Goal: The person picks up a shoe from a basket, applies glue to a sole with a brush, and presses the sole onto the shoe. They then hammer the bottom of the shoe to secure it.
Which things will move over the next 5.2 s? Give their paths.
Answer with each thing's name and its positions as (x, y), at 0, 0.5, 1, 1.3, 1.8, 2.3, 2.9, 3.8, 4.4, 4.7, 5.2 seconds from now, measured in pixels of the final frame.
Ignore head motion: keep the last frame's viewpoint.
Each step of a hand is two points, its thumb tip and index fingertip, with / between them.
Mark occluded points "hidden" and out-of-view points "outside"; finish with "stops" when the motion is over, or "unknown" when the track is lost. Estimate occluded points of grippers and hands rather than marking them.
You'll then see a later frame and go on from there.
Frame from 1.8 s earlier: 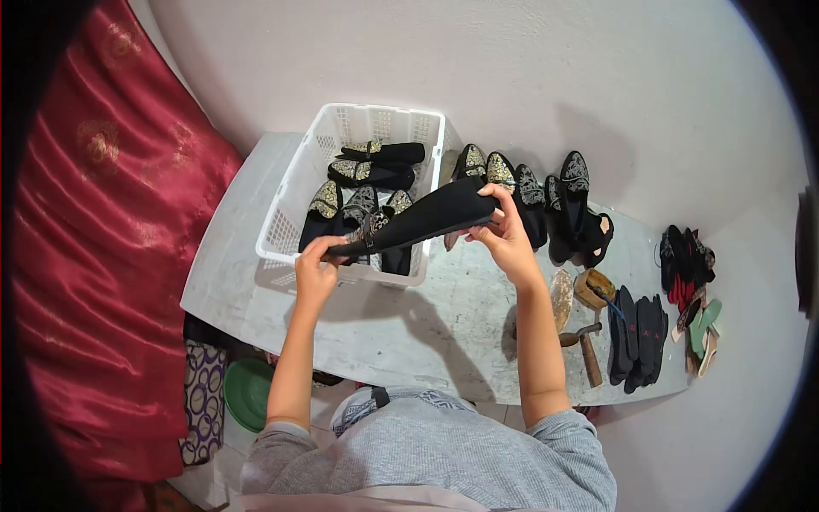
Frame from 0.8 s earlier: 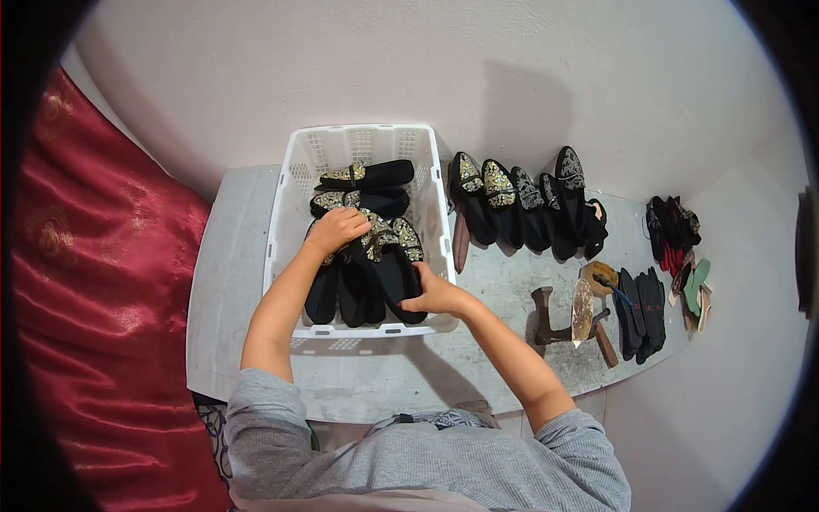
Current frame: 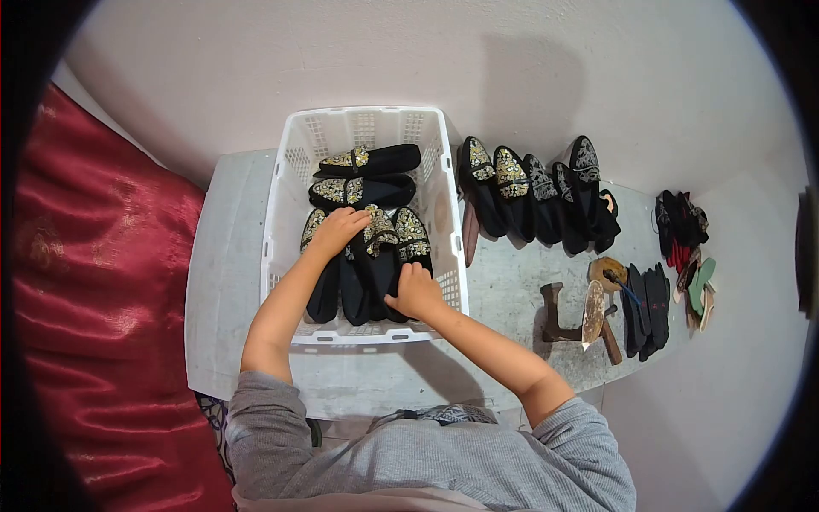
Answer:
black gold-toed loafer without a sole: (514, 192) (514, 192) (514, 192) (514, 192) (533, 213) (615, 369) (584, 318) (595, 339) (586, 336) stops
iron cobbler's last: (585, 316) (585, 316) (585, 316) (584, 309) (585, 315) (617, 341) stops
left hand: (358, 229)/(371, 220) (356, 259)/(349, 258) (499, 344)/(489, 344) (543, 286)/(539, 272) (540, 258)/(537, 248) (622, 348)/(610, 358) (590, 272)/(590, 275) (583, 338)/(584, 334) (585, 350)/(574, 332) stops
right hand: (386, 298)/(409, 271) (434, 331)/(436, 319) (578, 336)/(578, 331) (608, 328)/(609, 323) (607, 332)/(611, 318) (625, 341)/(622, 324) (609, 279)/(598, 284) (613, 325)/(595, 325) (604, 339)/(580, 330) (594, 339)/(578, 324) (596, 338)/(599, 314)

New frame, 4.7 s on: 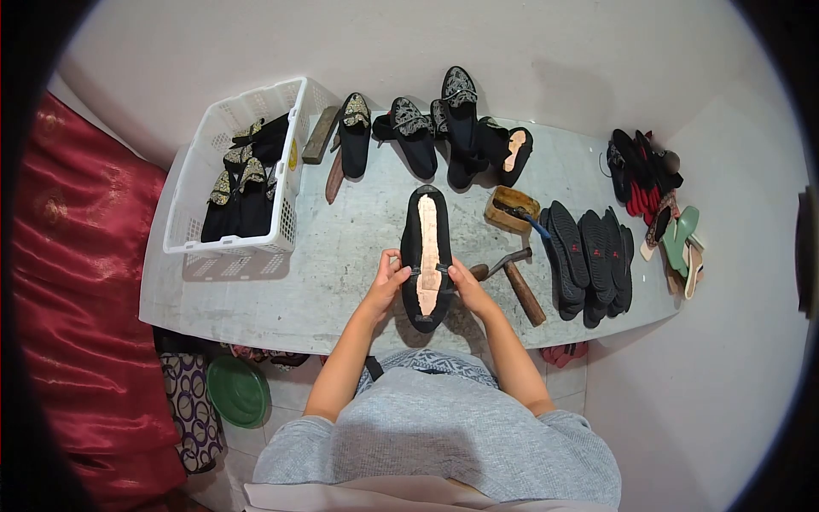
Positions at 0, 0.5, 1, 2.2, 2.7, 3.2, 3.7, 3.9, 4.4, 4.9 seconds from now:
black rubber sole: (595, 251) (595, 251) (595, 251) (600, 248) (599, 252) (554, 245) (488, 273) (490, 271) (489, 255) (505, 256)
blue-handled glue brush: (532, 221) (532, 221) (532, 221) (532, 221) (532, 221) (532, 221) (532, 221) (534, 221) (532, 214) (563, 213)
left hand: (410, 267)/(402, 256) (418, 273)/(411, 259) (410, 304)/(396, 286) (542, 289)/(536, 282) (544, 285)/(539, 277) (541, 253)/(526, 239) (464, 248)/(509, 256) (467, 247)/(507, 252) (467, 242)/(507, 241) (486, 239)/(525, 240)
right hand: (446, 266)/(438, 253) (438, 260)/(450, 234) (449, 306)/(468, 289) (592, 269)/(605, 255) (594, 260)/(609, 254) (564, 284)/(581, 240) (549, 242)/(560, 217) (536, 232)/(538, 218) (537, 221)/(535, 208) (568, 232)/(570, 215)

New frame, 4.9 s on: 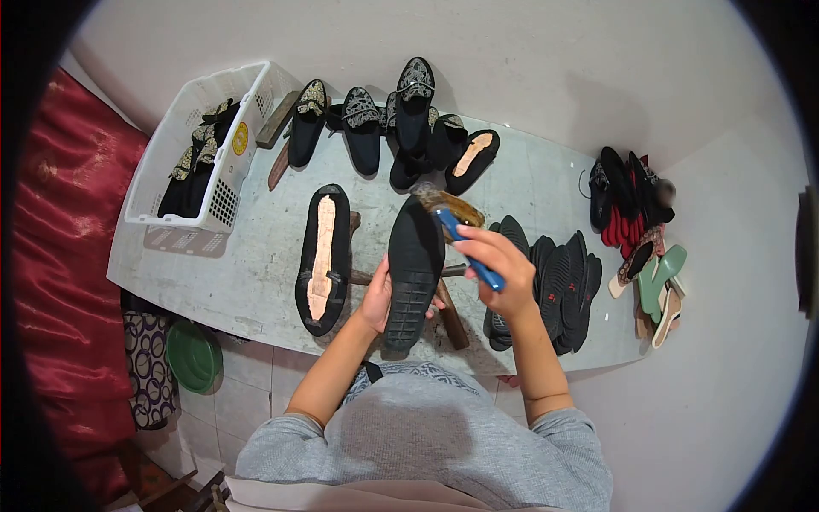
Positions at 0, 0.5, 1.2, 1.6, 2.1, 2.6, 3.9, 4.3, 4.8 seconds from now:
black rubber sole: (413, 273) (412, 284) (405, 292) (409, 292) (404, 276) stops
blue-handled glue brush: (461, 238) (456, 251) (445, 280) (435, 293) (423, 321) (431, 338) (443, 332) stops
left hand: (385, 253)/(433, 259) (386, 259)/(437, 279) (380, 266)/(427, 280) (381, 264)/(427, 274) (367, 248)/(413, 243) (368, 240)/(420, 248) (364, 244)/(428, 236) stops
right hand: (464, 263)/(460, 243) (466, 278)/(457, 261) (451, 318)/(441, 301) (445, 324)/(435, 308) (435, 352)/(425, 340) (442, 362)/(431, 348) (445, 360)/(440, 347) (447, 359)/(445, 345) (450, 369)/(443, 354)

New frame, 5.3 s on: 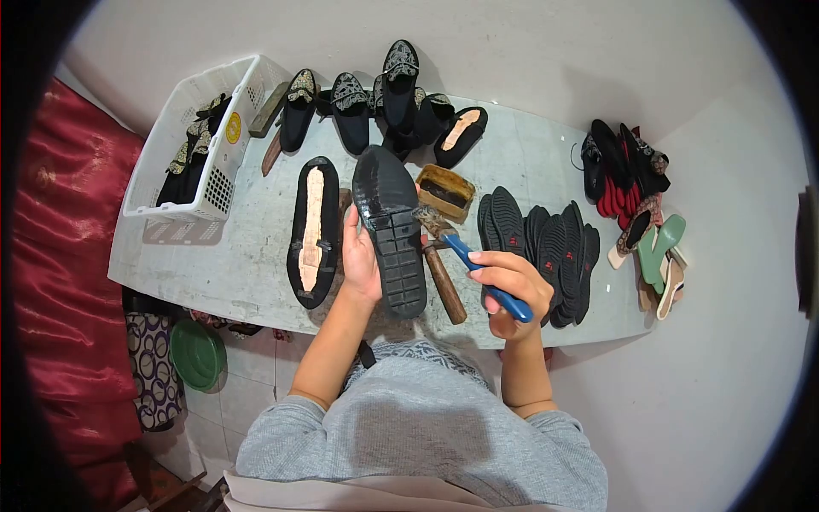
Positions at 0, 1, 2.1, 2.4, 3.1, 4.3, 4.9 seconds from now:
black rubber sole: (390, 229) (387, 216) (384, 216) (388, 216) (379, 219) (377, 216) (386, 217)
blue-handled glue brush: (470, 260) (425, 274) (431, 273) (430, 276) (454, 244) (429, 259) (436, 266)
left hand: (351, 204)/(402, 186) (348, 209)/(401, 191) (341, 212)/(389, 193) (350, 211)/(397, 192) (340, 211)/(388, 195) (336, 208)/(386, 189) (346, 208)/(399, 196)
right hand: (475, 293)/(478, 272) (436, 321)/(432, 300) (436, 314)/(430, 295) (435, 317)/(429, 298) (451, 274)/(450, 257) (435, 293)/(432, 273) (440, 299)/(437, 277)

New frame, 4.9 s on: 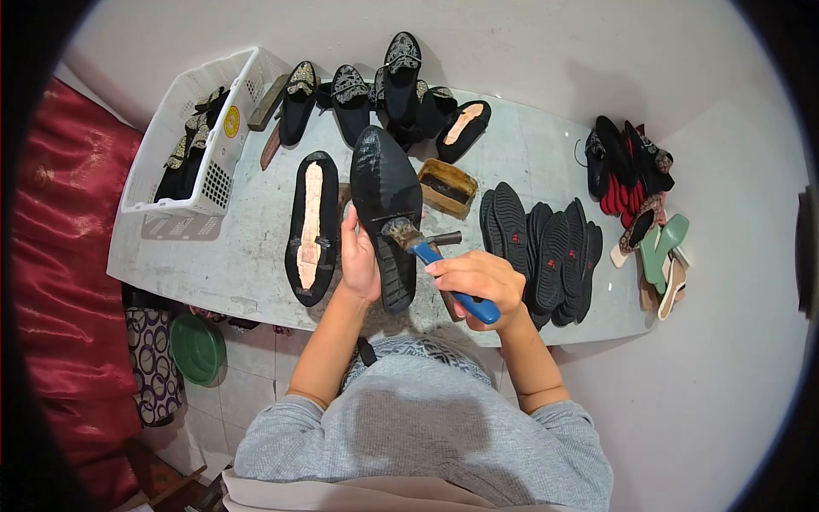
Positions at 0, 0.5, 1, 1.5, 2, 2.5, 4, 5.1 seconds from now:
black rubber sole: (386, 215) (386, 217) (409, 232) (412, 238) (417, 242) (417, 240) (392, 228) (391, 217)
blue-handled glue brush: (438, 268) (450, 259) (478, 222) (463, 226) (460, 238) (469, 227) (452, 253) (422, 257)
left hand: (345, 206)/(399, 193) (344, 212)/(395, 199) (371, 215)/(425, 208) (373, 216)/(428, 222) (379, 219)/(434, 226) (377, 221)/(428, 224) (356, 208)/(409, 212) (352, 198)/(401, 192)
right hand: (442, 302)/(439, 280) (454, 296)/(456, 275) (471, 254)/(479, 231) (460, 265)/(460, 243) (457, 276)/(455, 252) (463, 258)/(465, 238) (457, 272)/(452, 255) (420, 287)/(418, 270)

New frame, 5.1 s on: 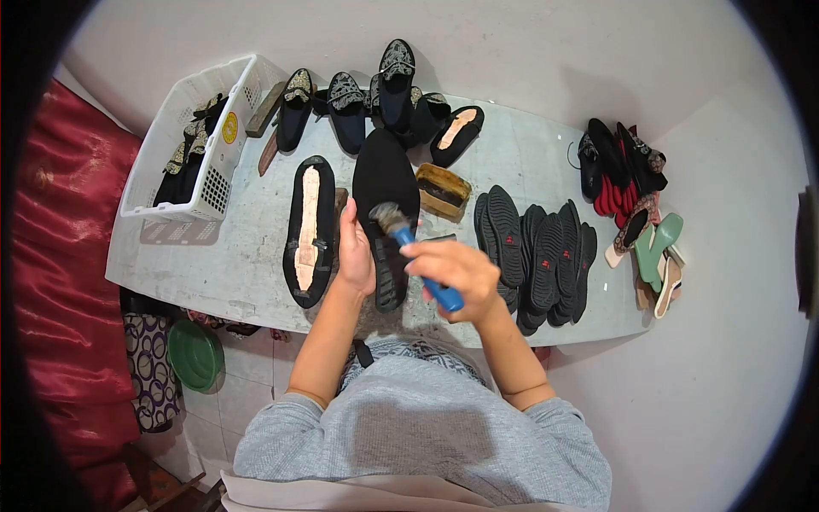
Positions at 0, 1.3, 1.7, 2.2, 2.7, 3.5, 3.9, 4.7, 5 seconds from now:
black rubber sole: (386, 218) (374, 220) (372, 216) (373, 212) (377, 209) (371, 197) (355, 193) (354, 200) (347, 197)
blue-handled glue brush: (416, 253) (436, 244) (412, 264) (405, 267) (465, 265) (432, 253) (424, 276) (412, 277) (423, 292)
left hand: (349, 199)/(396, 193) (335, 201)/(386, 190) (330, 202)/(382, 187) (332, 196)/(380, 179) (336, 189)/(389, 169) (330, 193)/(389, 164) (312, 192)/(364, 156) (311, 194)/(360, 153) (298, 195)/(346, 152)
right hand: (415, 283)/(413, 265) (439, 272)/(439, 252) (419, 297)/(418, 275) (417, 301)/(411, 282) (479, 290)/(472, 265) (426, 254)/(440, 237) (415, 275)/(425, 262) (411, 283)/(424, 265) (415, 289)/(426, 276)

